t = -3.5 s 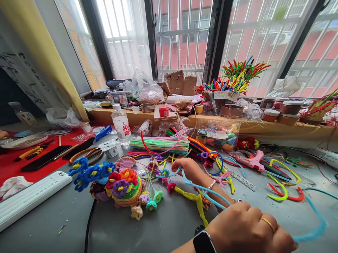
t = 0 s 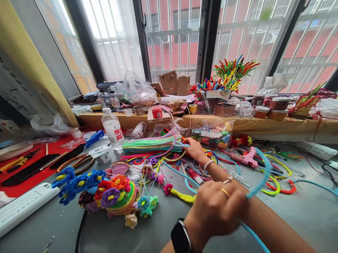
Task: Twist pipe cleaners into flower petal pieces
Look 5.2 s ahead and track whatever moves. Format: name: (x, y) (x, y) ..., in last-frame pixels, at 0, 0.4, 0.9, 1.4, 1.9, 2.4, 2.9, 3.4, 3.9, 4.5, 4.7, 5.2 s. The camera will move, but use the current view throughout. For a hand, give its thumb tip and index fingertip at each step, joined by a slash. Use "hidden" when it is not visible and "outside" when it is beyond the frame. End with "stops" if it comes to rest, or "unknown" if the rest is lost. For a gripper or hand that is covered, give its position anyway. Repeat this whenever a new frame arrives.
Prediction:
light blue pipe cleaner: (254, 191) (210, 166) (249, 189) (279, 218) (197, 174) (188, 157) (187, 156) (186, 157) (182, 169) (183, 166) (180, 163) (180, 163)
light blue pipe cleaner: (180, 145) (216, 173) (220, 170) (200, 171) (204, 182) (216, 195) (206, 200) (212, 169) (215, 169) (216, 163) (215, 162) (226, 161)
left hand: (244, 200)/(239, 203) (208, 168)/(206, 171) (242, 198)/(236, 200) (267, 221)/(250, 219) (193, 159)/(192, 166) (190, 159)/(188, 165) (188, 158)/(186, 164) (188, 157)/(186, 164) (189, 157)/(186, 163) (189, 156)/(186, 165) (187, 155)/(185, 163) (186, 154)/(185, 162)
right hand: (185, 147)/(183, 145) (220, 178)/(215, 175) (230, 171)/(223, 164) (209, 174)/(204, 177) (209, 185)/(203, 190) (222, 196)/(216, 192) (204, 200)/(200, 197) (217, 172)/(213, 176) (223, 168)/(218, 167) (220, 166)/(216, 165) (220, 165)/(216, 164) (230, 167)/(228, 175)

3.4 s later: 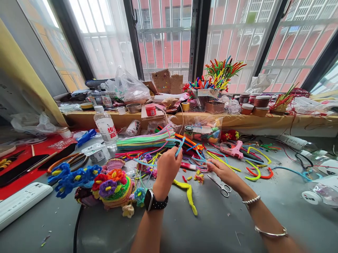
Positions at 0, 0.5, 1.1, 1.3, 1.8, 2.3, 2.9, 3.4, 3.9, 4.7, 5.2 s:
light blue pipe cleaner: (178, 150) (174, 160) (175, 158) (173, 156) (173, 155) (177, 156) (178, 155) (178, 155) (179, 154) (181, 157) (172, 148)
light blue pipe cleaner: (202, 161) (205, 161) (207, 156) (206, 155) (215, 154) (211, 165) (214, 161) (219, 161) (217, 153) (216, 138) (219, 138)
left hand: (181, 151)/(178, 157) (180, 149)/(178, 155) (181, 149)/(178, 157) (178, 148)/(177, 155) (178, 147)/(177, 155) (180, 148)/(179, 156) (181, 149)/(180, 155) (181, 149)/(181, 155) (181, 149)/(181, 155) (188, 152)/(191, 155) (179, 148)/(179, 152)
right hand: (206, 163)/(203, 168) (212, 161)/(208, 160) (210, 159)/(206, 159) (210, 158)/(206, 158) (218, 159)/(216, 166) (216, 164)/(215, 165) (219, 161)/(217, 164) (226, 156)/(222, 157) (220, 143)/(219, 150) (229, 130)/(226, 131) (253, 126)/(247, 130)

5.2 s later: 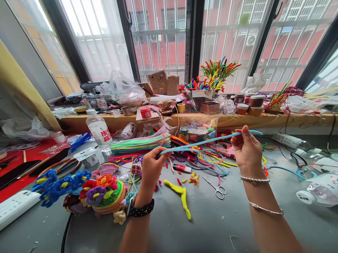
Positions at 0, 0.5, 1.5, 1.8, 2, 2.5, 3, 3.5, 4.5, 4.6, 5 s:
light blue pipe cleaner: (164, 152) (143, 152) (153, 167) (146, 167) (141, 166) (136, 158) (141, 144) (136, 152) (149, 158) (154, 160) (150, 160)
light blue pipe cleaner: (211, 141) (213, 129) (194, 182) (190, 182) (188, 183) (182, 172) (172, 158) (178, 150) (175, 151) (176, 150) (180, 151)
left hand: (171, 152)/(171, 155) (167, 148)/(170, 143) (178, 152)/(175, 144) (174, 151)/(174, 145) (173, 150)/(173, 147) (171, 148)/(173, 145) (170, 148)/(168, 142) (166, 147)/(167, 142) (179, 150)/(179, 160) (179, 151)/(178, 163) (182, 153)/(183, 163)
right hand: (245, 128)/(239, 132) (240, 128)/(239, 128) (189, 148)/(190, 154) (189, 150)/(189, 155) (185, 154)/(186, 159) (179, 161)/(178, 165) (174, 165)/(172, 171) (182, 155)/(182, 163) (181, 157)/(184, 165) (181, 157)/(183, 165) (183, 158)/(187, 166)

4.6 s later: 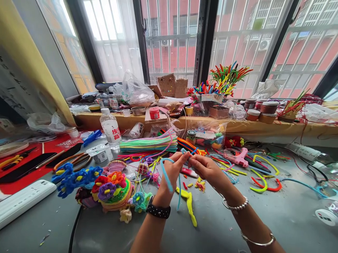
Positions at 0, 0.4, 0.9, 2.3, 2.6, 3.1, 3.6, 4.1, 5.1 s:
light blue pipe cleaner: (163, 160) (159, 160) (144, 157) (158, 153) (158, 151) (168, 159) (169, 157) (171, 155) (156, 157)
light blue pipe cleaner: (185, 153) (189, 153) (192, 153) (215, 151) (211, 148) (228, 165) (211, 163) (211, 163) (185, 149)
left hand: (189, 154)/(186, 165) (191, 156)/(192, 166) (170, 146)/(172, 153) (197, 158)/(197, 166) (193, 154)/(192, 160) (204, 164)/(210, 173) (212, 174)/(218, 177) (212, 176)/(214, 184) (193, 154)/(195, 157)
right hand: (190, 159)/(192, 168) (192, 161)/(196, 169) (211, 150)/(214, 163) (245, 136)/(243, 135) (238, 139)/(236, 139) (240, 141)/(237, 142) (218, 149)/(215, 151) (221, 148)/(214, 143) (190, 168)/(193, 174)

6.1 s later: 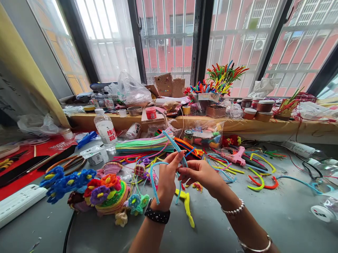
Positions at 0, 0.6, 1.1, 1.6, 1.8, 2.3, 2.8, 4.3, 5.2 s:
light blue pipe cleaner: (154, 164) (158, 165) (167, 167) (172, 167) (171, 167) (159, 159) (177, 167) (167, 167) (177, 169)
light blue pipe cleaner: (177, 148) (178, 145) (200, 150) (205, 153) (209, 153) (209, 151) (213, 154) (200, 152) (196, 159)
left hand: (184, 152)/(185, 153) (184, 153)/(188, 154) (200, 163)/(198, 179) (203, 166)/(208, 178) (204, 167)/(210, 174) (196, 161)/(199, 168) (199, 165)/(200, 170) (190, 158)/(189, 157) (192, 159)/(192, 155)
right hand: (180, 168)/(181, 176) (183, 167)/(187, 179) (199, 154)/(197, 159) (208, 146)/(207, 149) (213, 144)/(212, 146) (218, 143)/(220, 146) (230, 141)/(224, 144) (205, 150)/(207, 154) (204, 159)/(203, 162)

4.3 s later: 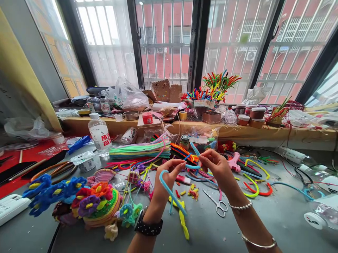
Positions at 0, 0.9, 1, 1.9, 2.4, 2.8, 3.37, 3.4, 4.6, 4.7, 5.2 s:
light blue pipe cleaner: (162, 174) (172, 177) (172, 177) (166, 176) (162, 176) (169, 178) (182, 183) (181, 182) (181, 182) (182, 181) (175, 177)
light blue pipe cleaner: (195, 159) (191, 166) (191, 166) (193, 160) (193, 162) (193, 162) (195, 165) (196, 163) (196, 161) (198, 161) (192, 166)
left hand: (185, 165)/(185, 164) (187, 167)/(187, 162) (187, 167)/(187, 161) (186, 167)/(185, 165) (188, 167)/(187, 166) (187, 166)/(186, 166) (193, 171)/(194, 168) (193, 170)/(194, 169) (196, 174)/(198, 176) (197, 175)/(198, 179) (188, 166)/(189, 168)
right hand: (200, 157)/(202, 161) (199, 166)/(198, 170) (199, 166)/(198, 170) (203, 157)/(198, 156) (202, 158)/(200, 158) (202, 157)/(201, 159) (198, 162)/(196, 162) (198, 163)/(196, 161) (199, 156)/(197, 158) (200, 155)/(199, 157) (195, 159)/(194, 162)

